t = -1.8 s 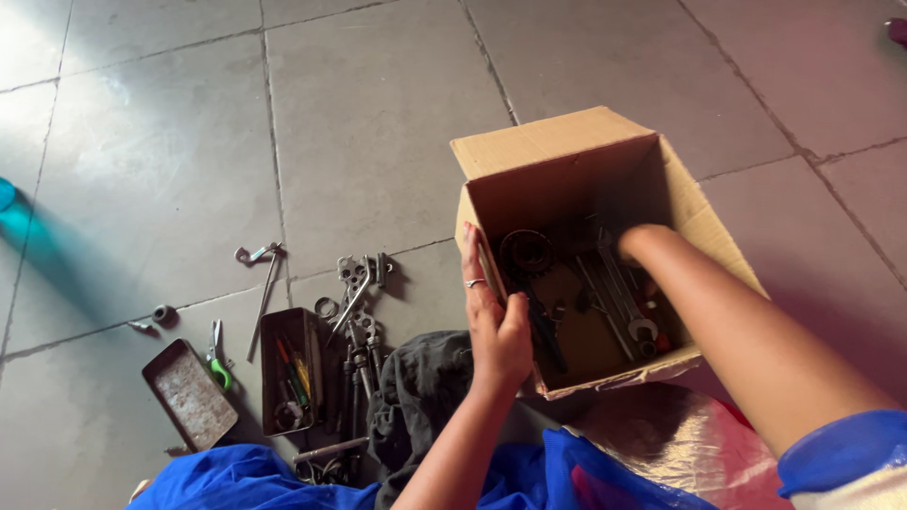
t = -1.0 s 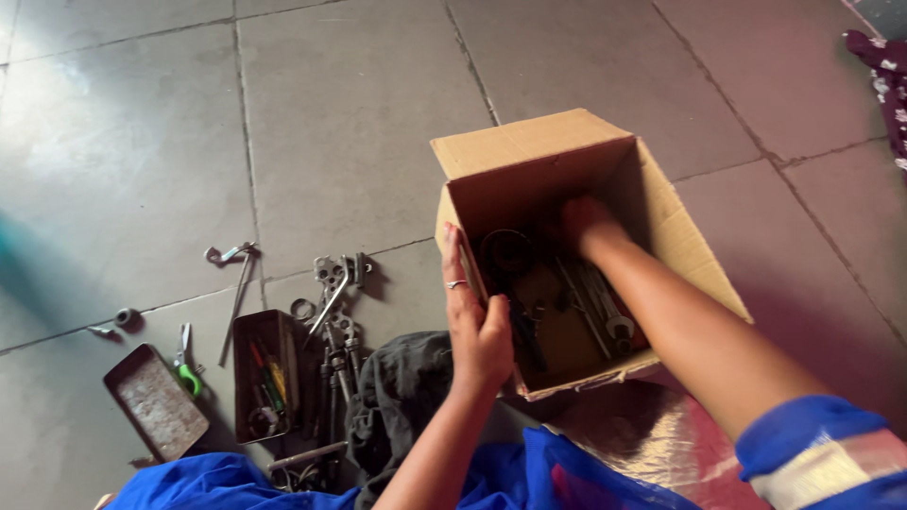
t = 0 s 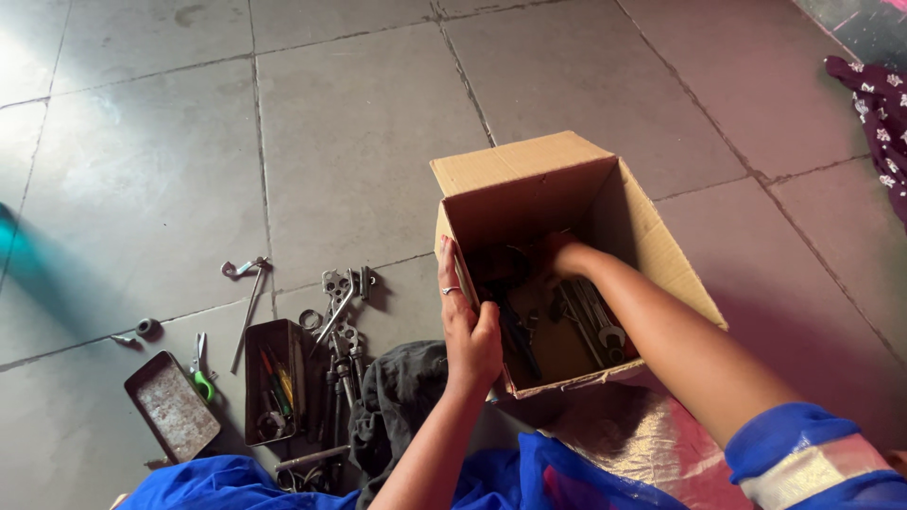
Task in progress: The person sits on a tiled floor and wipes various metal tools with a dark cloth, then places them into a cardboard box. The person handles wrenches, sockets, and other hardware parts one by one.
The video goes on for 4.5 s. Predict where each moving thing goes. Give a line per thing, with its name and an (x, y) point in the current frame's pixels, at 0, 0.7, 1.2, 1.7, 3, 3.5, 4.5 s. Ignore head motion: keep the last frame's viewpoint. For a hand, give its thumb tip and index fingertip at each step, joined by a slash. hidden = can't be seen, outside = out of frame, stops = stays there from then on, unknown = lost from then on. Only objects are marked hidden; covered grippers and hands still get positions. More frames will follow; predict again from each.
cardboard box: (556, 272) (564, 258) (577, 262) stops
dark cloth: (397, 404) (397, 404) (397, 404) (418, 411) (428, 376) (443, 372) (403, 420)
steel socket wrench: (347, 385) (347, 385) (347, 385) (347, 385) (361, 419) (351, 376) (352, 429)
left hand: (487, 308)/(447, 238) (490, 296)/(450, 234) (261, 376)/(230, 341) (223, 404)/(191, 375) (334, 449)/(335, 421) (325, 415)/(318, 402) (347, 442)/(337, 446)
right hand: (534, 261)/(528, 264) (604, 243)/(591, 236) (426, 445)/(404, 425) (409, 421)/(373, 380) (382, 428)/(384, 418) (417, 390)/(421, 334) (380, 421)/(353, 389)

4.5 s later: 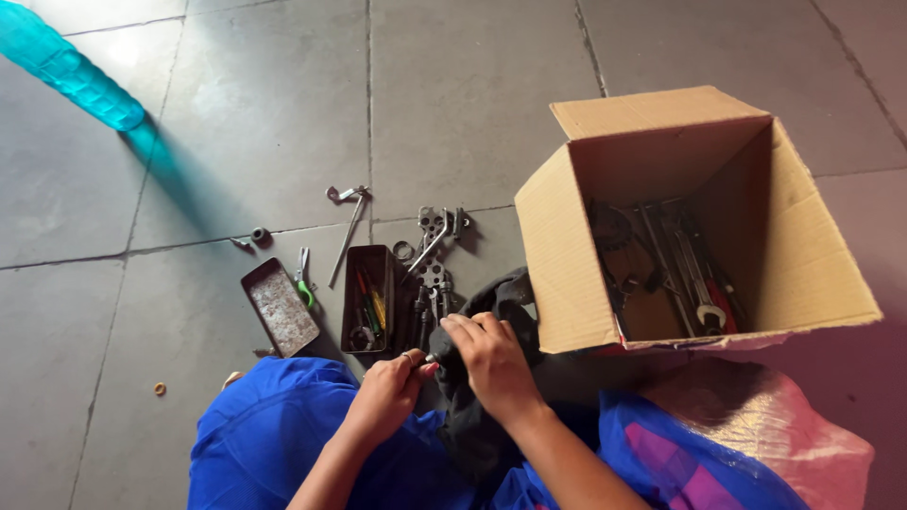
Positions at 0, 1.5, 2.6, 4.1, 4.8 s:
cardboard box: (687, 229) (687, 229) (668, 230) (707, 217) (711, 228)
dark cloth: (489, 354) (498, 376) (489, 348) stops
steel socket wrench: (429, 360) (365, 281) (750, 222) (844, 180) (762, 222)
left hand: (430, 367)/(419, 370) (329, 314)/(348, 322) (622, 247)/(562, 185) (595, 275)/(551, 211) (605, 280)/(560, 216)
right hand: (465, 352)/(443, 318) (494, 354)/(483, 329) (749, 227)/(753, 213) (851, 202)/(861, 185) (767, 229)/(769, 241)

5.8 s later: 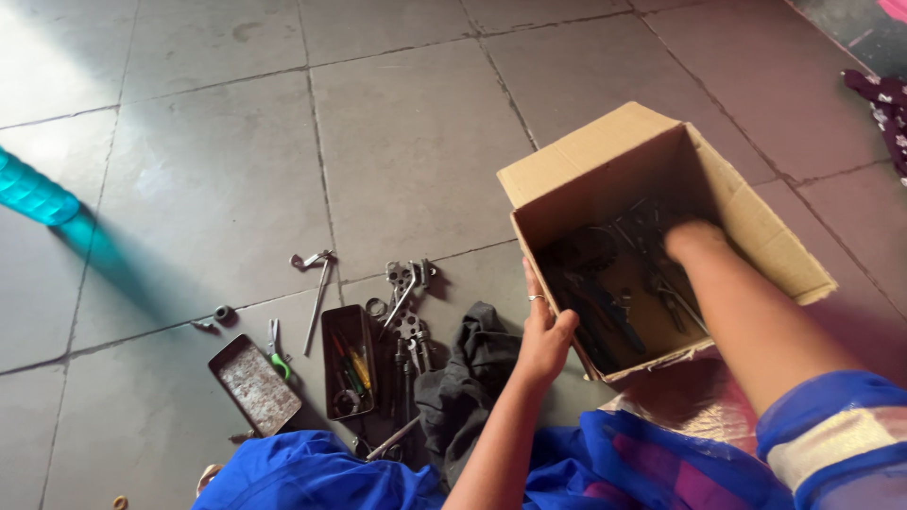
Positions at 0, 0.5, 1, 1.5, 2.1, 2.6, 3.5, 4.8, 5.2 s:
cardboard box: (645, 248) (639, 245) (651, 253) (666, 241) stops
dark cloth: (465, 390) (465, 390) (465, 390) (465, 390) (465, 390) (465, 390) (465, 390) (467, 387) (470, 409)
flat curved metal lever: (401, 297) (401, 297) (401, 297) (401, 297) (401, 297) (399, 301) (396, 399) (439, 399) (431, 395)
left hand: (571, 315)/(518, 260) (578, 307)/(526, 250) (614, 300)/(549, 248) (356, 374)/(344, 337) (282, 391)/(275, 359) (284, 387)/(279, 359) (390, 432)/(388, 417) (446, 422)/(449, 388) (432, 422)/(442, 396)
right hand: (668, 243)/(671, 232) (654, 254)/(665, 240) (689, 301)/(674, 308) (697, 290)/(682, 304) (367, 379)/(356, 353) (377, 357)/(379, 347) (403, 426)/(376, 402) (464, 360)/(467, 360) (458, 383)/(459, 374)

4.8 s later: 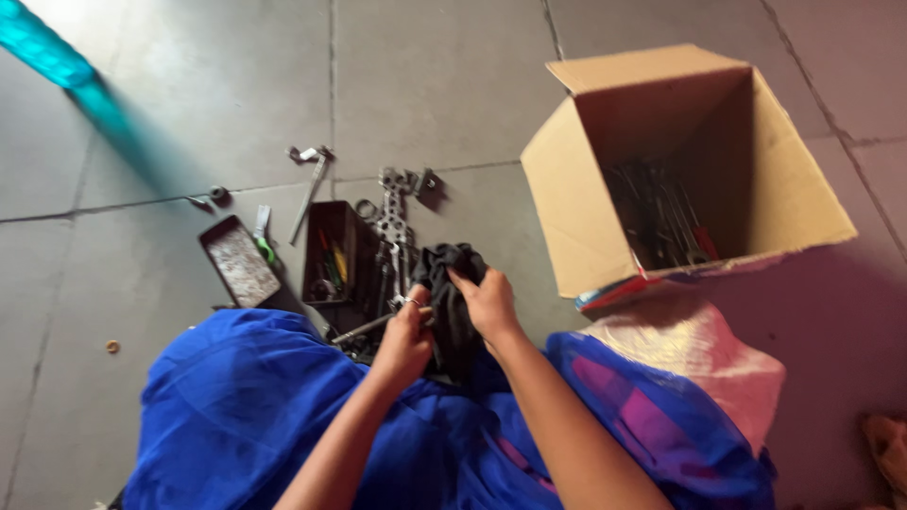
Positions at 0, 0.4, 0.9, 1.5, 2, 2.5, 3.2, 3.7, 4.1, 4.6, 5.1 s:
dark cloth: (451, 297) (446, 316) (449, 295) (477, 307) (486, 315) (497, 274) stops
flat curved metal lever: (424, 309) (419, 304) (356, 292) (373, 306) (382, 304) (386, 304) (382, 306) (401, 285) (425, 308) (331, 260) (335, 257)
left hand: (425, 325)/(432, 294) (411, 322)/(424, 300) (332, 322)/(343, 305) (364, 295)/(371, 296) (387, 298)/(392, 300) (387, 296)/(394, 297) (354, 282)/(383, 297) (370, 280)/(378, 280) (396, 331)/(400, 326) (338, 291)/(334, 290) (322, 279)/(316, 281)
right hand: (450, 270)/(454, 273) (440, 290)/(444, 283) (456, 288)/(460, 245) (472, 288)/(491, 246) (488, 285)/(508, 257) (437, 300)/(444, 312) (419, 333)/(415, 343) (444, 289)/(438, 293) (459, 281)/(454, 291) (451, 286)/(446, 277) (456, 289)/(450, 289)

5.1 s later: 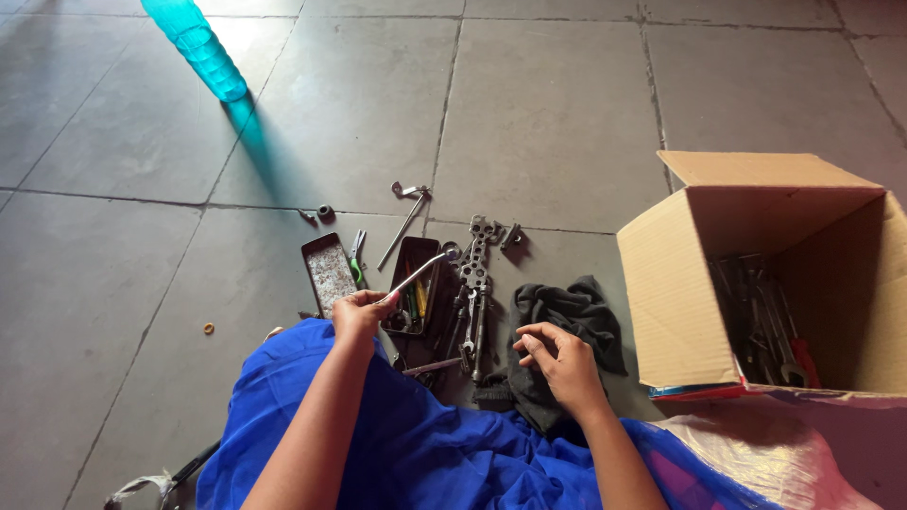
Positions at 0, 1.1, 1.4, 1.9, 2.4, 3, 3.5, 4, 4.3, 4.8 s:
dark cloth: (564, 333) (564, 333) (564, 333) (564, 333) (564, 333) (560, 354) (555, 351) (545, 343) stops
flat curved metal lever: (411, 279) (390, 270) (399, 272) (389, 290) (377, 280) (364, 274) (375, 271) (416, 278) (482, 276) (772, 247)
left hand: (396, 297)/(390, 298) (363, 287)/(363, 279) (320, 272)/(325, 259) (311, 272)/(318, 260) (316, 270)/(323, 261) (327, 275)/(334, 262) (369, 283)/(371, 281) (412, 309)/(426, 301) (476, 303)/(496, 301) (386, 278)/(410, 264)
right hand: (527, 336)/(520, 334) (384, 270)/(391, 280) (395, 269)/(403, 281) (390, 279)/(399, 289) (383, 281)/(383, 274) (506, 364)/(502, 339) (510, 370)/(506, 348) (451, 350)/(453, 334) (478, 335)/(479, 325) (766, 295)/(789, 289)

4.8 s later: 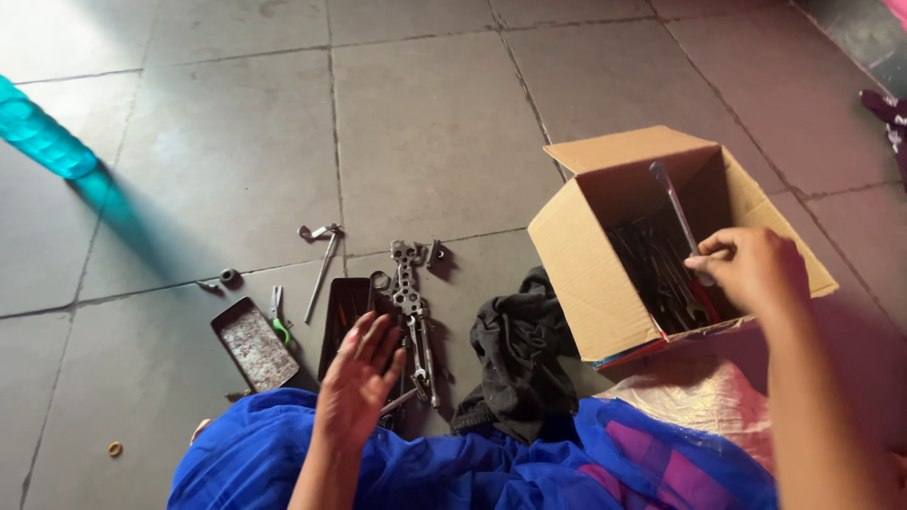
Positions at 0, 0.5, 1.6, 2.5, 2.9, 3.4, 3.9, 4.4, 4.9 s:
dark cloth: (517, 361) (517, 361) (517, 361) (517, 361) (509, 366) (488, 371) (528, 366) (555, 358) (555, 358)
slim socket-end wrench: (428, 360) (428, 360) (425, 371) (407, 403) (418, 370) (434, 395) (414, 334) (478, 352) (663, 205)
left hand: (352, 339)/(371, 316) (347, 338)/(365, 320) (336, 360)/(340, 343) (385, 364)/(397, 382) (382, 362)/(392, 372) (422, 397)/(429, 395) (384, 374)/(393, 367) (451, 405)/(457, 395) (432, 384)/(445, 374)
right hand: (687, 263)/(701, 254) (710, 271)/(711, 263) (427, 380)/(442, 377) (434, 424)/(440, 410) (494, 384)/(503, 349) (481, 402)/(461, 369) (529, 377)/(534, 349) (486, 352)/(474, 348) (681, 230)/(685, 221)

